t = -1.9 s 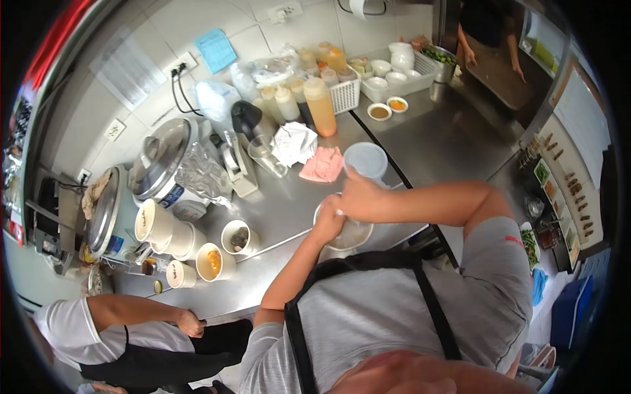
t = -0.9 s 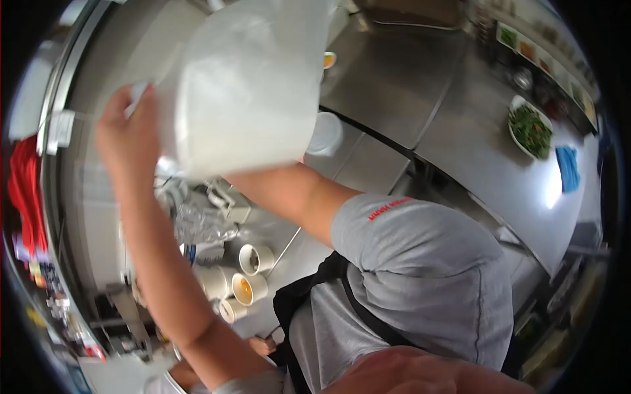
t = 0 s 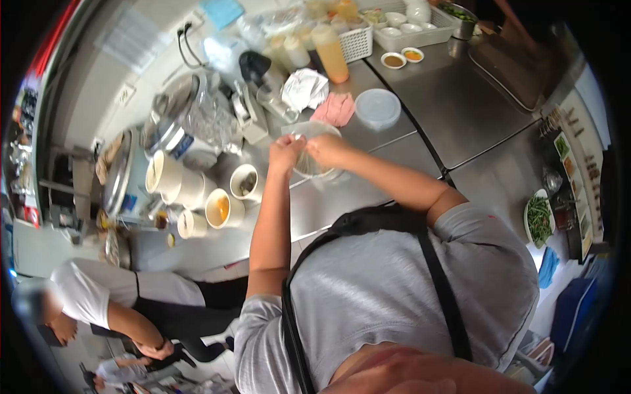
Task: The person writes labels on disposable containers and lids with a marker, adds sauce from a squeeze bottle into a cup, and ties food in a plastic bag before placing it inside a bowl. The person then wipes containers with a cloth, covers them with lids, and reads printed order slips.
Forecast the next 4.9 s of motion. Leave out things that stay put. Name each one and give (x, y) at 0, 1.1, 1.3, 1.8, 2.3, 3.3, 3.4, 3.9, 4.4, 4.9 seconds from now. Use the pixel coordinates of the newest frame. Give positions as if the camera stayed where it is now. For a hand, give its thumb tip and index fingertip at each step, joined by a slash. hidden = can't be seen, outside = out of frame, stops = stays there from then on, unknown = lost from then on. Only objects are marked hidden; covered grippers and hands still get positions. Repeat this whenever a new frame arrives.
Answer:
large white tub in clear plastic bag: (317, 153) (331, 154) (330, 153) (329, 153) (326, 153) (326, 155) (326, 155) (329, 155) (330, 157) (328, 160)
left hand: (302, 137)/(301, 143) (308, 136)/(309, 134) (311, 134)/(310, 134) (306, 133)/(303, 135) (305, 130)/(302, 134) (309, 132)/(307, 131) (310, 134)/(308, 132) (310, 138)/(309, 134) stops
right hand: (305, 149)/(311, 154) (314, 135)/(313, 130) (314, 136)/(313, 131) (312, 132)/(311, 130) (310, 133)/(309, 129) (313, 131)/(313, 127) (314, 131)/(313, 127) (315, 134)/(312, 131) (317, 134)/(315, 133) (316, 136)/(318, 132)

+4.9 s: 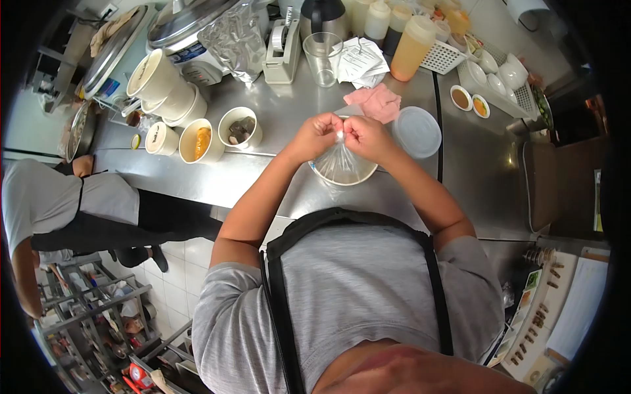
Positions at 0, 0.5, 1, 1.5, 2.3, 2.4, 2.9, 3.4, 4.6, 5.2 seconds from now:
large white tub in clear plastic bag: (342, 163) (343, 162) (346, 159) (353, 158) (295, 106) (298, 108) (353, 123) (367, 123) stops
left hand: (342, 135)/(343, 131) (338, 138)/(337, 134) (344, 142)/(341, 132) (351, 131)/(358, 123) (287, 81)/(290, 81) (289, 79)/(294, 79) (358, 88)/(358, 90) (362, 163)/(353, 133) (342, 200)/(342, 181) (343, 208)/(346, 199)
right hand: (347, 134)/(352, 132) (348, 135)/(349, 130) (347, 131)/(344, 133) (349, 118)/(346, 123) (400, 191)/(397, 185) (395, 222)/(394, 218) (366, 284)/(365, 281) (413, 280)/(415, 282) (411, 295)/(413, 296) (399, 279)/(404, 273)

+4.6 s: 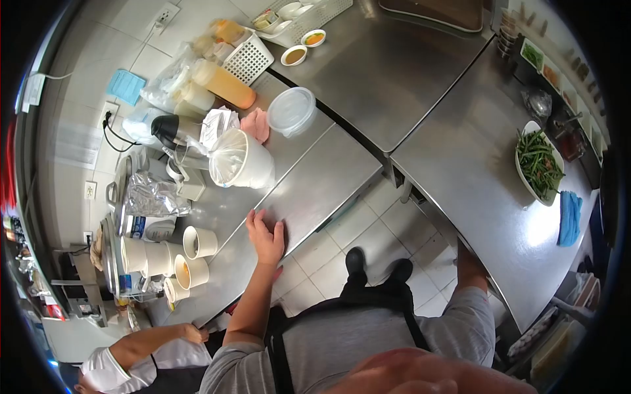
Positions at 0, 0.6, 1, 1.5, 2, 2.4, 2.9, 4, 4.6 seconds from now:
clear round plastic lid: hidden (393, 226) (285, 263) (203, 270) (193, 253) (199, 259) (187, 252) (189, 242) (180, 244)
clear round plastic lid: hidden (399, 222) (319, 239) (246, 245) (235, 231) (239, 239) (224, 232) (223, 184) (223, 184)
left hand: (279, 224)/(262, 212) (279, 229)/(271, 221) (258, 281)/(266, 279) (189, 287)/(190, 282) (191, 263)/(192, 265) (196, 258)/(197, 263) (189, 253)/(191, 258) (193, 259)/(195, 262) (193, 259)/(200, 251)
right hand: (477, 220)/(482, 219) (411, 229)/(412, 218) (308, 250)/(304, 237) (217, 257)/(216, 248) (202, 269)/(196, 234) (195, 265)/(198, 245) (196, 256)/(194, 248) (195, 253)/(162, 228) (193, 254)/(172, 246)

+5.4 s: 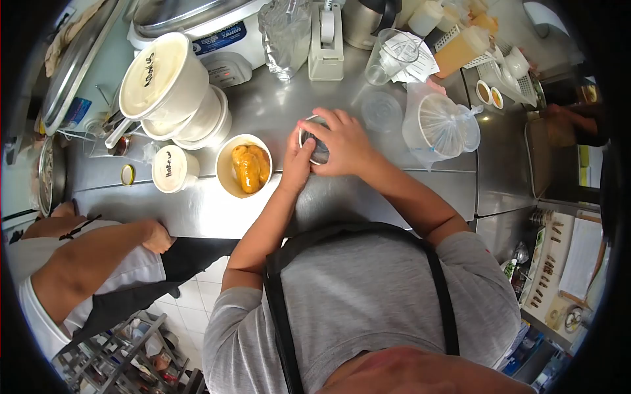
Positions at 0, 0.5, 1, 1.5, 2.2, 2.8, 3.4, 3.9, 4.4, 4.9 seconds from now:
white paper cup with dark food: (318, 141) (320, 144) (331, 152) (335, 169) (345, 166) (348, 163) (344, 144) stops
clear round plastic lid: (318, 139) (320, 141) (331, 149) (335, 167) (345, 165) (366, 160) (345, 143) stops
left hand: (310, 140)/(307, 121) (312, 137)/(312, 121) (313, 136)/(314, 126) (318, 143)/(322, 138) (328, 155)/(332, 144) (349, 181)/(341, 135) (329, 118)/(324, 102) (329, 56)/(327, 65) (314, 61)/(307, 66) (324, 127)/(322, 135)
right hand: (317, 159)/(306, 124) (318, 156)/(312, 119) (325, 130)/(324, 116) (327, 138)/(330, 139) (344, 121)/(339, 119) (364, 187)/(344, 132) (329, 44)/(338, 50) (351, 147)/(355, 155) (391, 140)/(392, 155) (372, 154)/(375, 169)

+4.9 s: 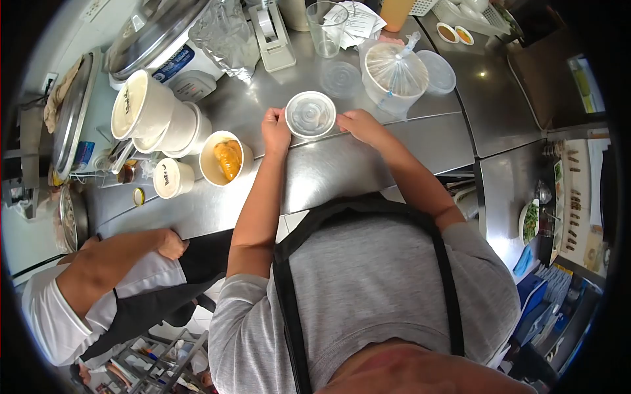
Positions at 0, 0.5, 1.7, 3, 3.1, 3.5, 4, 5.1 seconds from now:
white paper cup with dark food: (311, 116) (311, 116) (311, 116) (311, 116) (311, 116) (311, 116) (299, 115) (298, 115)
clear round plastic lid: (311, 114) (311, 114) (311, 114) (311, 114) (311, 114) (311, 114) (299, 114) (297, 114)
white marker with black lettering: hidden hidden outside (367, 66) (364, 84) (341, 76) (314, 87) (317, 86)
black marker cap: hidden hidden (259, 4) (255, 153) (266, 149) (265, 136) (271, 127) (272, 126)
left hand: (285, 108)/(286, 115) (281, 112)/(280, 104) (291, 132)/(266, 118) (265, 144)/(265, 138) (272, 144)/(263, 130) (274, 129)/(272, 123) (280, 118)/(279, 115) (281, 118)/(279, 116)
right hand: (333, 117)/(344, 131) (361, 114)/(350, 104) outside (349, 54)/(333, 57) (351, 72)/(335, 74) (307, 90)/(308, 90) (285, 105)/(294, 103) (293, 105)/(299, 103)

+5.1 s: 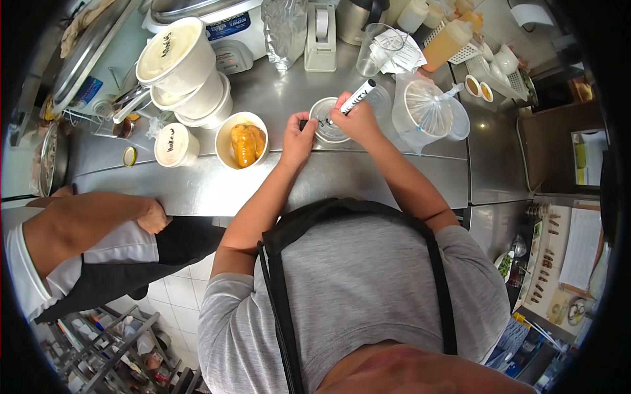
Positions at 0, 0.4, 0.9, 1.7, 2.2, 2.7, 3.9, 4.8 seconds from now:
white paper cup with dark food: (331, 121) (332, 121) (333, 122) (334, 121) (334, 121) (327, 113) (338, 127) (163, 143)
clear round plastic lid: (331, 120) (332, 120) (333, 121) (334, 120) (334, 120) (327, 110) (338, 126) (152, 144)
white marker with black lettering: (354, 99) (353, 99) (360, 94) (368, 90) (369, 91) (357, 110) (378, 28) hidden
black marker cap: (303, 124) (303, 125) (303, 125) (303, 125) (304, 125) (317, 138) (396, 35) hidden
left hand: (316, 119)/(312, 116) (316, 119)/(313, 116) (316, 119)/(313, 117) (315, 120)/(312, 118) (316, 120)/(310, 117) (333, 138)/(320, 126) (321, 119)/(314, 124) (138, 160)/(147, 165)
right hand: (332, 110)/(338, 111) (333, 107)/(340, 108) (339, 107)/(345, 108) (348, 105)/(353, 105) (348, 102)/(355, 103) (326, 124)/(336, 123) (374, 31)/(375, 22) outside

